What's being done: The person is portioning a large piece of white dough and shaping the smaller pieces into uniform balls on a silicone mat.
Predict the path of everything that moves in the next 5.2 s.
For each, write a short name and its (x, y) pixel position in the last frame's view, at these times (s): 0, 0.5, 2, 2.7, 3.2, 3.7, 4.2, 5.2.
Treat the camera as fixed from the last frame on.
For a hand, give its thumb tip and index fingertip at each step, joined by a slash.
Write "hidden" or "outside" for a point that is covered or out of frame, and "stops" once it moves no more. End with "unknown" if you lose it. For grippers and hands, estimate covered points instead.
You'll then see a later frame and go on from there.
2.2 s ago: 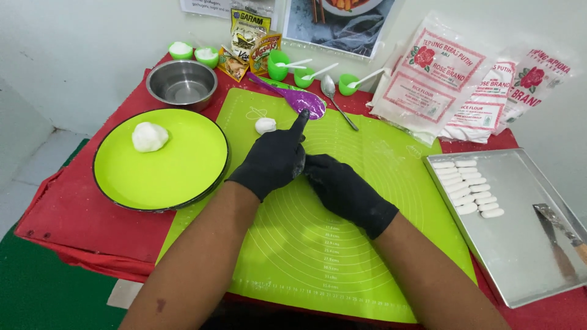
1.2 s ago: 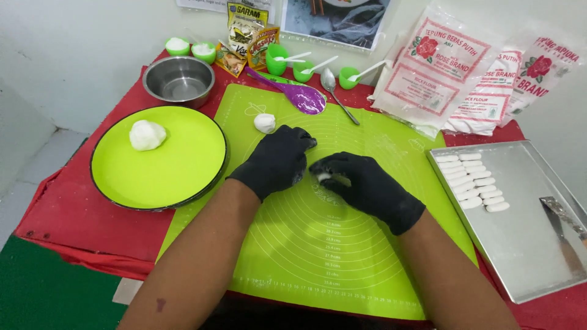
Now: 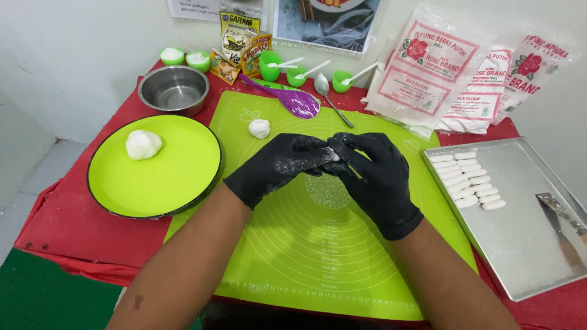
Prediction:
small piece of white dough: (332, 154) (332, 147) (295, 205) (332, 155) (339, 150) (341, 149) (332, 153) (337, 154)
left hand: (332, 155)/(336, 151) (337, 150)/(335, 138) (309, 153)/(313, 135) (338, 158)/(335, 146) (333, 146)/(334, 144) (337, 147)/(336, 140) (339, 156)/(337, 138) (338, 155)/(340, 140)
right hand: (330, 161)/(333, 146) (330, 150)/(329, 133) (290, 211)/(286, 200) (330, 163)/(340, 149) (330, 154)/(335, 136) (331, 152)/(335, 134) (328, 159)/(333, 138) (327, 158)/(334, 140)

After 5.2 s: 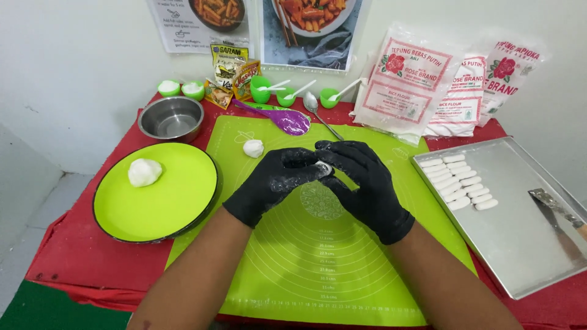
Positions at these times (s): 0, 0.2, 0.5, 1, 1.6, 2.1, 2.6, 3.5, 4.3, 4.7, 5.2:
small piece of white dough: (324, 168) (329, 167) (328, 169) (340, 158) (346, 221) (330, 164) (341, 164) (359, 164) (342, 175) (366, 209) (311, 146)
left hand: (324, 168)/(326, 154) (329, 164)/(330, 158) (326, 165)/(327, 154) (321, 170)/(324, 150) (308, 186)/(316, 158) (313, 190)/(313, 155) (317, 203)/(305, 149) (315, 220)/(310, 165) stops
right hand: (315, 172)/(318, 155) (317, 171)/(324, 154) (317, 171)/(320, 155) (333, 160)/(335, 151) (342, 233)/(343, 219) (337, 178)/(327, 157) (316, 188)/(304, 180) (364, 170)/(355, 157) (350, 183)/(340, 172) (362, 216)/(359, 208) (315, 148)/(311, 145)

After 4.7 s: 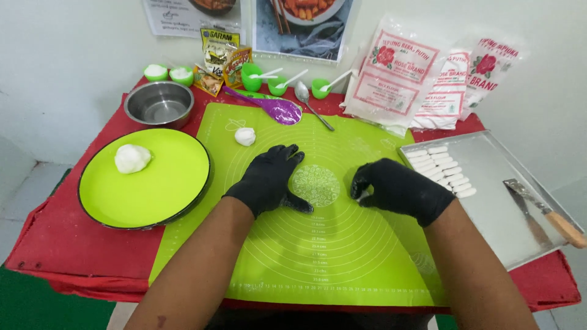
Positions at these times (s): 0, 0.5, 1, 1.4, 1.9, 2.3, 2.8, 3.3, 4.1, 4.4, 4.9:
small piece of white dough: (358, 196) (306, 135) (335, 171) (333, 173) (367, 177) (357, 196) (354, 161) (352, 134) (351, 144) (357, 134) (363, 149)
right hand: (354, 203)/(351, 196) (309, 137)/(305, 134) (338, 174)/(336, 170) (331, 177)/(331, 174) (373, 180)/(361, 170) (357, 200)/(350, 191) (333, 209)/(316, 199) (352, 140)/(347, 134) (356, 146)/(350, 143) (359, 136)/(354, 132) (364, 151)/(360, 149)

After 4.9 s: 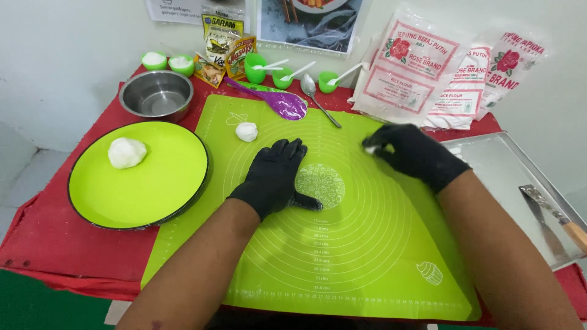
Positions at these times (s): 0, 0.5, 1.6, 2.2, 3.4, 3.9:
small piece of white dough: (371, 148) (380, 141) (371, 128) (328, 153) (326, 172) (331, 160)
left hand: (312, 203)/(304, 149) (312, 205)/(305, 149) (312, 206)/(305, 149) (320, 148)/(330, 146) (329, 174)/(331, 162) (325, 157)/(333, 152)
right hand: (373, 150)/(368, 148) (385, 144)/(384, 140) (369, 130)/(372, 127) (325, 161)/(328, 140) (318, 181)/(326, 167) (327, 165)/(335, 151)

